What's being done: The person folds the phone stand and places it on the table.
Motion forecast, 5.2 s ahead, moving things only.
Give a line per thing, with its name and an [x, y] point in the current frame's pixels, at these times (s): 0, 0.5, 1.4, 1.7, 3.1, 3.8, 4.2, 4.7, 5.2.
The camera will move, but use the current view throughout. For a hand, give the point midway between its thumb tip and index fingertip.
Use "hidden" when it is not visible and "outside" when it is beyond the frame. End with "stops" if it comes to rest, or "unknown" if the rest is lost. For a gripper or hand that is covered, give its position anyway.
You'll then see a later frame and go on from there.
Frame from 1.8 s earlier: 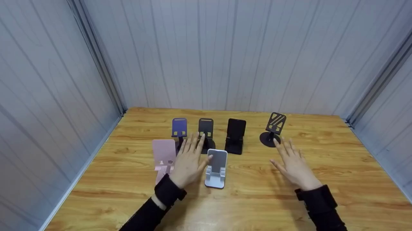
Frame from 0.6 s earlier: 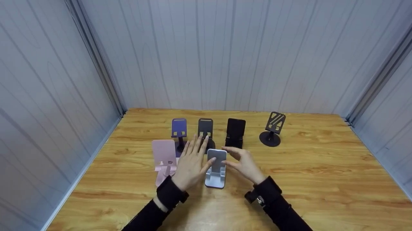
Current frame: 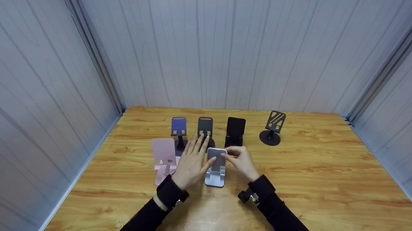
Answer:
white folding phone stand: [216, 167] [227, 161] [236, 153] [236, 153] [241, 153] [240, 154] [240, 156] [237, 156] [233, 157]
left hand: [209, 146] [211, 144] [219, 148] [221, 148] [230, 160] [231, 161] [231, 161] [225, 155] [227, 151]
right hand: [219, 152] [230, 145] [241, 137] [241, 137] [242, 142] [241, 142] [242, 142] [237, 144] [233, 150]

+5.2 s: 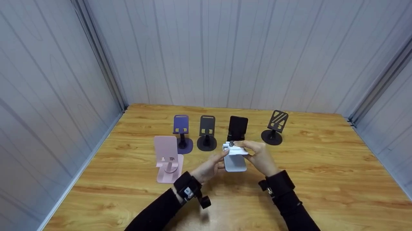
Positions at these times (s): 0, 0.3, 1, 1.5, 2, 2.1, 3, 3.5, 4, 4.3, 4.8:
white folding phone stand: [235, 156] [234, 155] [236, 155] [237, 155] [237, 154] [237, 154] [237, 153] [238, 152] [254, 151] [271, 150] [294, 155]
right hand: [235, 148] [236, 150] [240, 154] [240, 155] [240, 157] [240, 157] [239, 157] [239, 156] [255, 153] [272, 153] [298, 157]

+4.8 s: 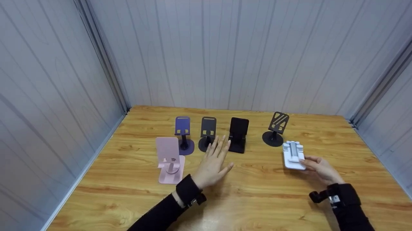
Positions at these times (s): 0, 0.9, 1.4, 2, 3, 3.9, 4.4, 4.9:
white folding phone stand: [294, 156] [313, 163] stops
left hand: [229, 150] [228, 153] [229, 155] [236, 157] [260, 162] [259, 163] [255, 160] [251, 154]
right hand: [299, 158] [321, 166] unknown

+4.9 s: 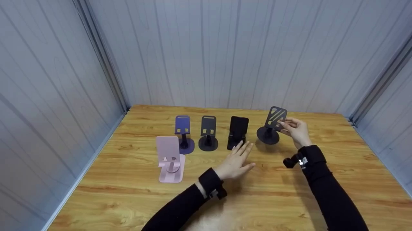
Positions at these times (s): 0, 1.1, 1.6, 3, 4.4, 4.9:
black phone stand with diagonal slots: [272, 126] [256, 140] [255, 143] [255, 148] [248, 146] [247, 146]
left hand: [251, 152] [243, 146] [240, 150] [241, 152] [238, 142] [240, 145]
right hand: [279, 120] [264, 135] [261, 137] [260, 140] [252, 140] [250, 141]

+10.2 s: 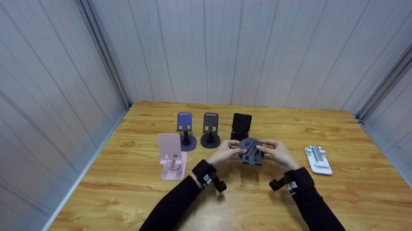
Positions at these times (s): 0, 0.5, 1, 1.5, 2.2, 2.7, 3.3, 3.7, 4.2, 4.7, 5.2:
black phone stand with diagonal slots: [251, 151] [253, 151] [260, 149] [277, 148] [288, 153] [289, 155] stops
left hand: [244, 149] [246, 148] [244, 136] [243, 134] [243, 135] [243, 136] [243, 136] [243, 136] [241, 135] [236, 131] [230, 131]
right hand: [255, 144] [258, 145] [266, 142] [283, 139] [294, 145] [295, 147] [296, 149] [294, 150] [293, 142] [278, 131] [257, 137]

